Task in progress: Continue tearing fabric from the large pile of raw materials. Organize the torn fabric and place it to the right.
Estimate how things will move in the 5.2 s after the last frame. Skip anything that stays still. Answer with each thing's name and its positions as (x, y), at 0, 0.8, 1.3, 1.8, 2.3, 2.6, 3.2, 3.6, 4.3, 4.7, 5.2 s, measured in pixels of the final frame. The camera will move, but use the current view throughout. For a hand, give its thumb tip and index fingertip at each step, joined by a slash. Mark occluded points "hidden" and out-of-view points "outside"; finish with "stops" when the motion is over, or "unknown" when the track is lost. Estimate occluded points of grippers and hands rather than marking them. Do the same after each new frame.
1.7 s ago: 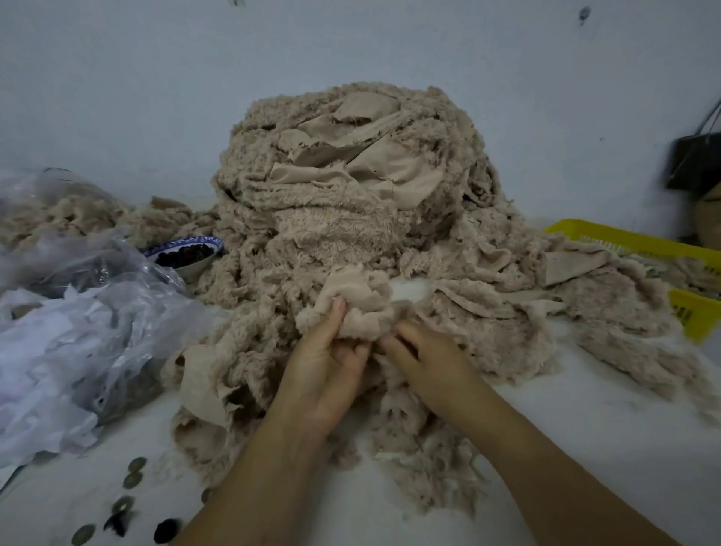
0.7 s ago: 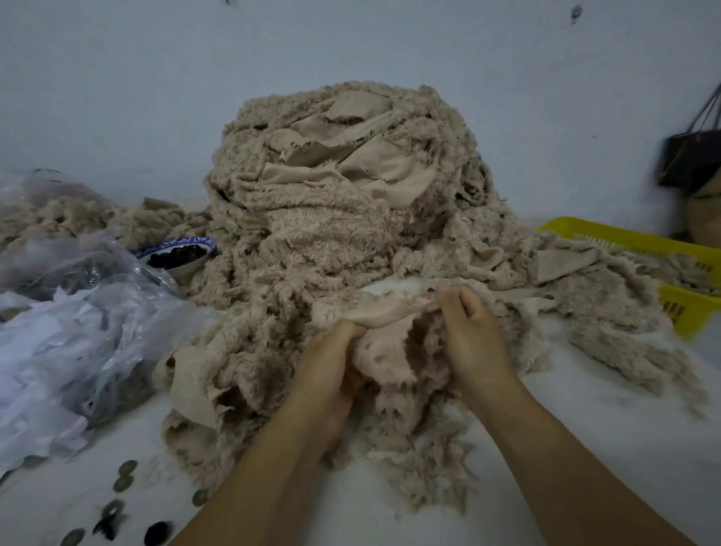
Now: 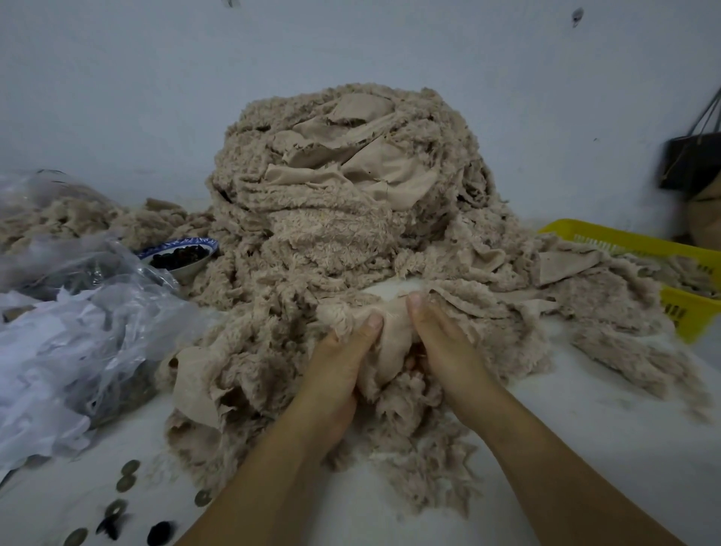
beige plush fabric piece: (383, 334) (381, 334) (416, 342) (431, 326) (412, 312) (388, 324) (385, 325) (389, 329) (403, 322) (369, 301) (363, 300)
left hand: (379, 314)/(396, 310) (362, 299)/(395, 297) (402, 334)/(407, 301) (333, 326)/(331, 330) (290, 297)/(289, 279) (322, 310)/(320, 282) (299, 293)/(303, 281) (293, 298)/(299, 297) (389, 317)/(389, 321) (359, 309)/(369, 315) (335, 306)/(339, 299)
right hand: (407, 294)/(388, 322) (393, 313)/(391, 341) (411, 311)/(407, 310) (509, 277)/(514, 292) (504, 286)/(509, 300) (455, 292)/(468, 270) (418, 312)/(419, 308) (476, 287)/(477, 285) (424, 317)/(425, 303) (370, 337)/(369, 321) (399, 320)/(400, 316)

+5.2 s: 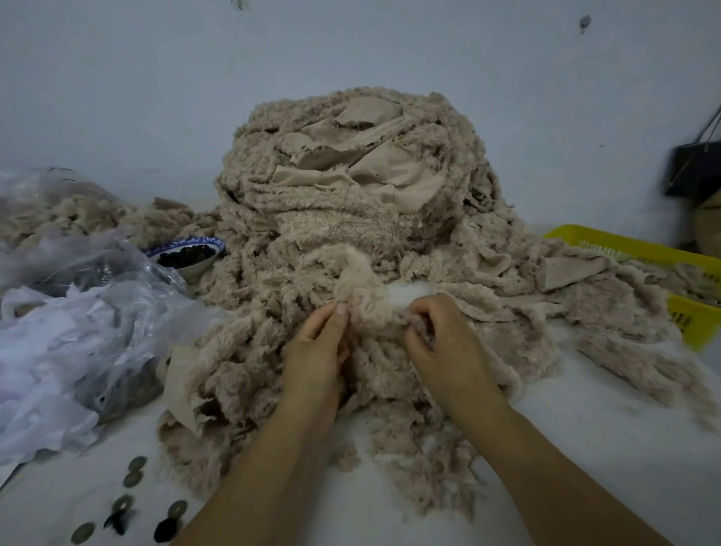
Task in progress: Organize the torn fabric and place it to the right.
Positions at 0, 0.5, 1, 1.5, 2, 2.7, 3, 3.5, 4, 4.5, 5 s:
beige plush fabric piece: (370, 302) (371, 306) (385, 312) (386, 312) (373, 322) (402, 329) (404, 328) (415, 340) (404, 337) (416, 338) (428, 340)
left hand: (342, 307)/(346, 300) (372, 306)/(380, 318) (371, 321)/(381, 309) (382, 313)/(384, 323) (333, 308)/(355, 313) (369, 323)/(367, 319) (361, 312)/(387, 324) (386, 321)/(406, 346) (383, 302)/(397, 327) (408, 330)/(414, 327) (424, 330)/(429, 329)
right hand: (406, 322)/(406, 318) (383, 340)/(369, 320) (377, 329)/(393, 314) (404, 317)/(408, 340) (411, 321)/(413, 335) (450, 293)/(424, 310) (442, 302)/(432, 316) (433, 297)/(420, 322) (417, 305)/(408, 317) (438, 292)/(424, 312) (452, 288)/(435, 308)

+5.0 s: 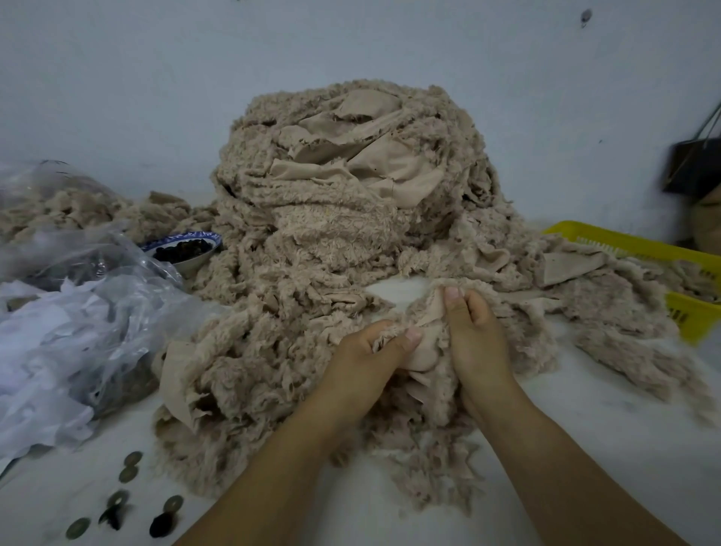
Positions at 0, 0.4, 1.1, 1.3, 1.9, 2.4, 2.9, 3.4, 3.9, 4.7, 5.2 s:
beige plush fabric piece: (426, 335) (411, 331) (357, 312) (411, 316) (414, 339) (388, 308) (400, 334) (379, 320) (391, 320) (457, 302) (573, 275)
left hand: (422, 325)/(427, 324) (356, 299)/(365, 322) (277, 288)/(301, 276) (310, 282)/(371, 296) (390, 317)/(394, 327) (350, 297)/(372, 296) (392, 320)/(404, 327) (342, 302)/(366, 294) (376, 310)/(386, 307) (349, 296)/(367, 279) (340, 328)/(352, 324)
right hand: (450, 283)/(434, 304) (478, 275)/(457, 293) (422, 307)/(429, 330) (432, 287)/(436, 320) (429, 288)/(414, 321) (423, 290)/(389, 314) (418, 296)/(405, 334) (447, 280)/(464, 339) (396, 320)/(377, 327) (468, 277)/(453, 266) (414, 327)/(413, 341)

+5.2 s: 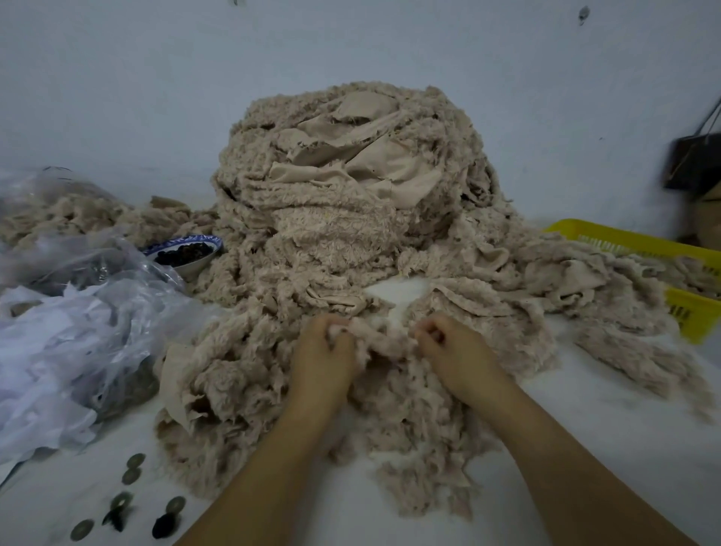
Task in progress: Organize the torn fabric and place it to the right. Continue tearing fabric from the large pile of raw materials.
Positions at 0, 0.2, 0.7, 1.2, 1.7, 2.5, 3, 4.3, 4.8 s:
beige plush fabric piece: (374, 340) (348, 322) (404, 316) (404, 320) (411, 328) (361, 338) (401, 326) (334, 341) (358, 348)
left hand: (340, 329)/(352, 325) (310, 312)/(318, 303) (374, 359)/(382, 338) (388, 312)/(376, 287) (397, 331)/(400, 331) (313, 317)/(330, 324) (407, 318)/(408, 323) (292, 303)/(309, 301) (352, 309)/(380, 314)
right hand: (414, 327)/(413, 341) (401, 310)/(398, 337) (432, 294)/(415, 288) (434, 288)/(411, 284) (426, 288)/(409, 289) (506, 267)/(504, 266) (405, 301)/(400, 276) (474, 266)/(447, 293) (377, 325)/(365, 315)

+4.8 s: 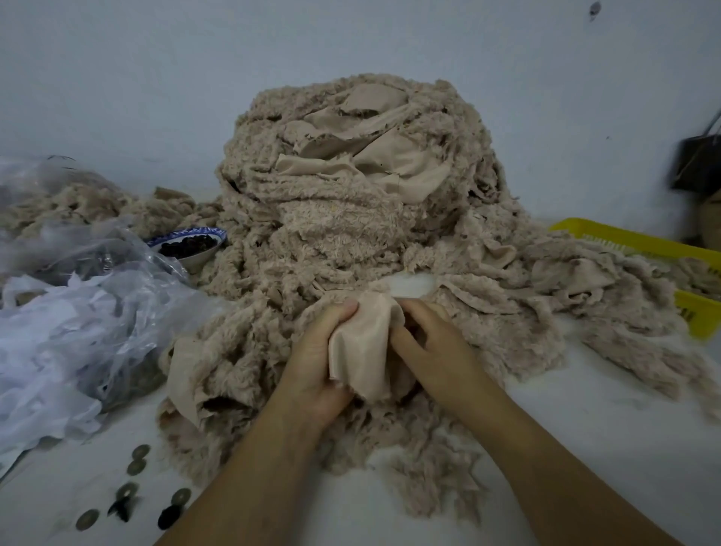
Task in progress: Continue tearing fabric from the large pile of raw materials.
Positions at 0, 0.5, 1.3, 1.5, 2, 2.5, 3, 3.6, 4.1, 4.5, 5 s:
beige plush fabric piece: (365, 343) (365, 320) (363, 318) (350, 329) (365, 334) (380, 338) (386, 339) (382, 346) (405, 356) (375, 330) (518, 232)
left hand: (360, 304)/(388, 310) (301, 282)/(329, 285) (337, 291)/(348, 307) (318, 283)/(332, 299) unknown
right hand: (385, 321)/(373, 311) (452, 301)/(440, 290) (454, 297)/(461, 323) (468, 284)/(475, 305) unknown

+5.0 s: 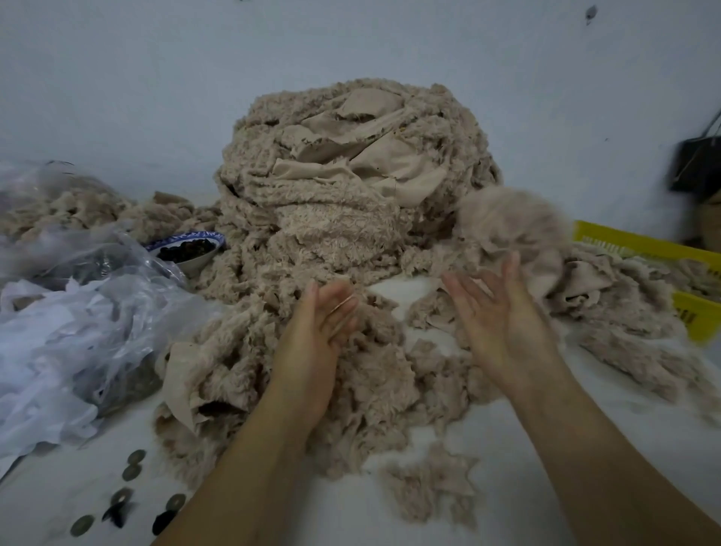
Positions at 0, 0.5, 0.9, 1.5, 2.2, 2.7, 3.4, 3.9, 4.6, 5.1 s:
beige plush fabric piece: (513, 234) (575, 279) stops
beige plush fabric piece: (372, 371) (383, 354) (379, 329) (410, 319) (371, 344) (402, 326) (401, 344) (386, 355) (415, 338) (352, 345)
left hand: (314, 280)/(350, 283) (371, 304)/(377, 313) (355, 333)/(365, 339) (339, 342)/(348, 332) (355, 333)/(361, 318) (307, 346)/(320, 306) (354, 316)/(362, 340) (356, 317)/(350, 346) (402, 313)/(394, 281) (309, 284)/(329, 288)
right hand: (502, 258)/(466, 255) (394, 319)/(399, 339) (394, 314)/(390, 293) (497, 281)/(494, 271) (346, 350)/(355, 310) (497, 299)/(486, 315) (445, 290)/(447, 266) (397, 312)/(412, 339) (433, 285)/(411, 294) (388, 340)/(391, 352)

